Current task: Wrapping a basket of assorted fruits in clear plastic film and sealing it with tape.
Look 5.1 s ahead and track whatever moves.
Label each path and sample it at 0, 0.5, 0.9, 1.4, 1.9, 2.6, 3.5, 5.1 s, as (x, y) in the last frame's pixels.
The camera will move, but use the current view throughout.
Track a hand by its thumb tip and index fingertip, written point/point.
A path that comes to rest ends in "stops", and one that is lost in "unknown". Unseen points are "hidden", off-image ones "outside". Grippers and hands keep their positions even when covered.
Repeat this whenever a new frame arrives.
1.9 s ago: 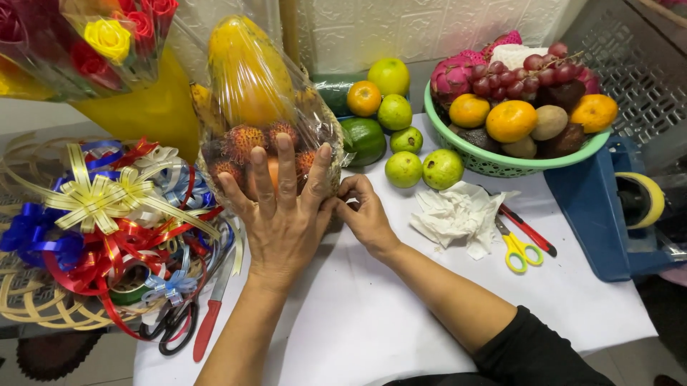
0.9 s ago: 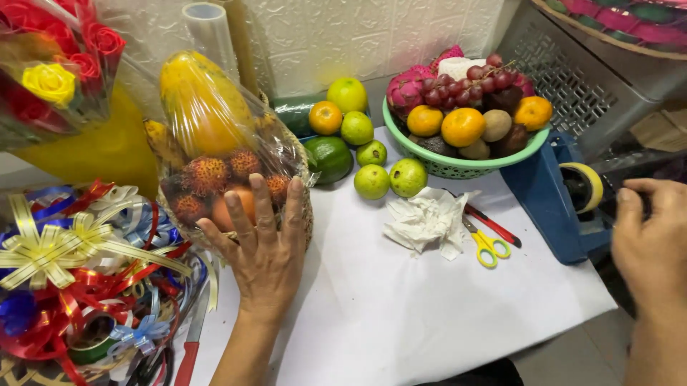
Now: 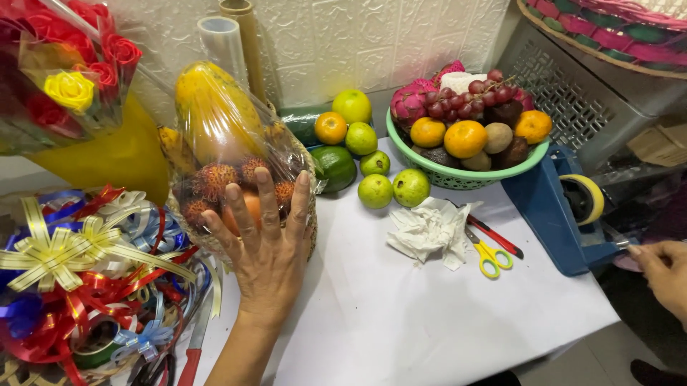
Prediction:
woven fruit basket wrapped in clear film: (240, 180) (241, 177) (239, 178) (245, 174) (245, 168) (248, 169) (243, 169) (249, 169)
strip of clear tape: (619, 239) (619, 239) (555, 228) (457, 209) (330, 186) (327, 171) (314, 183) hidden
left hand: (292, 207)/(305, 175) (288, 211)/(315, 177) (295, 214)/(322, 181) (290, 211)/(319, 178) (301, 208)/(310, 177) (296, 209)/(310, 179) (306, 210)/(322, 182) (299, 210)/(324, 180)
right hand: (632, 245)/(635, 258) (633, 251)/(632, 253) (637, 272)/(627, 265) (435, 205)/(429, 201) (347, 182)/(340, 181) (332, 185)/(326, 150) (315, 188)/(313, 179) unknown

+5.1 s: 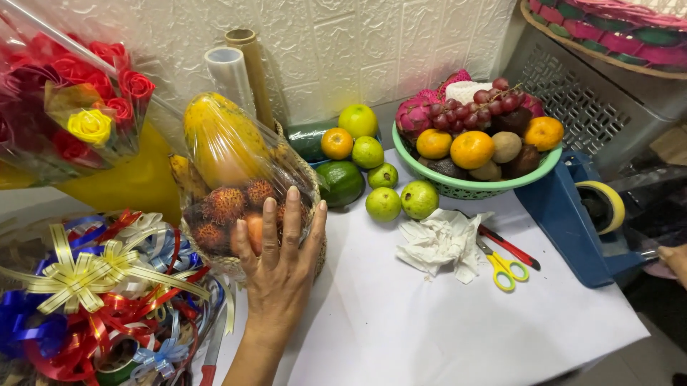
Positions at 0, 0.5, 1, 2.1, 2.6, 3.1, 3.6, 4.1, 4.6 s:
strip of clear tape: hidden hidden hidden (319, 186) (315, 199) hidden hidden hidden hidden
left hand: (299, 232)/(322, 202) (296, 230)/(321, 201) (291, 234)/(318, 203) (296, 239)/(322, 207) (306, 233)/(323, 205) (329, 244)/(326, 205) (316, 260)/(260, 259) (239, 303)/(153, 283) (186, 262)/(181, 221)

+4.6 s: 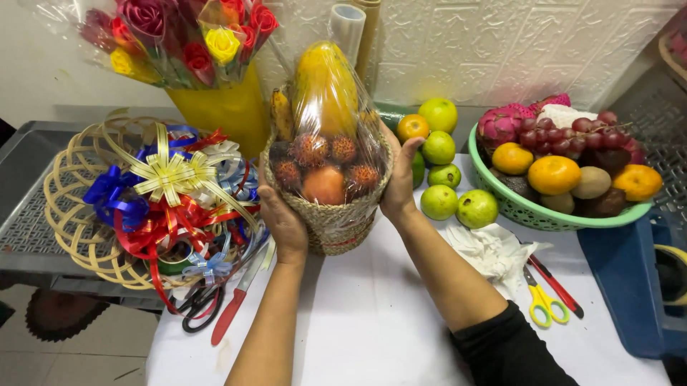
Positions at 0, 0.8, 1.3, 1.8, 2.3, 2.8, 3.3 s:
woven fruit basket wrapped in clear film: (325, 153) (333, 150) (339, 160) stops
left hand: (262, 188)/(263, 152) (256, 171)/(284, 147) (265, 163)/(296, 150) (272, 166)/(280, 148) (249, 136)/(294, 121) (249, 144)/(298, 123) (252, 174)/(292, 150)
right hand: (422, 133)/(370, 103) (419, 150)/(370, 132) (427, 160)/(386, 138) (425, 139)/(379, 123) (428, 114)/(355, 103) (435, 143)/(377, 124) (457, 161)/(431, 133)

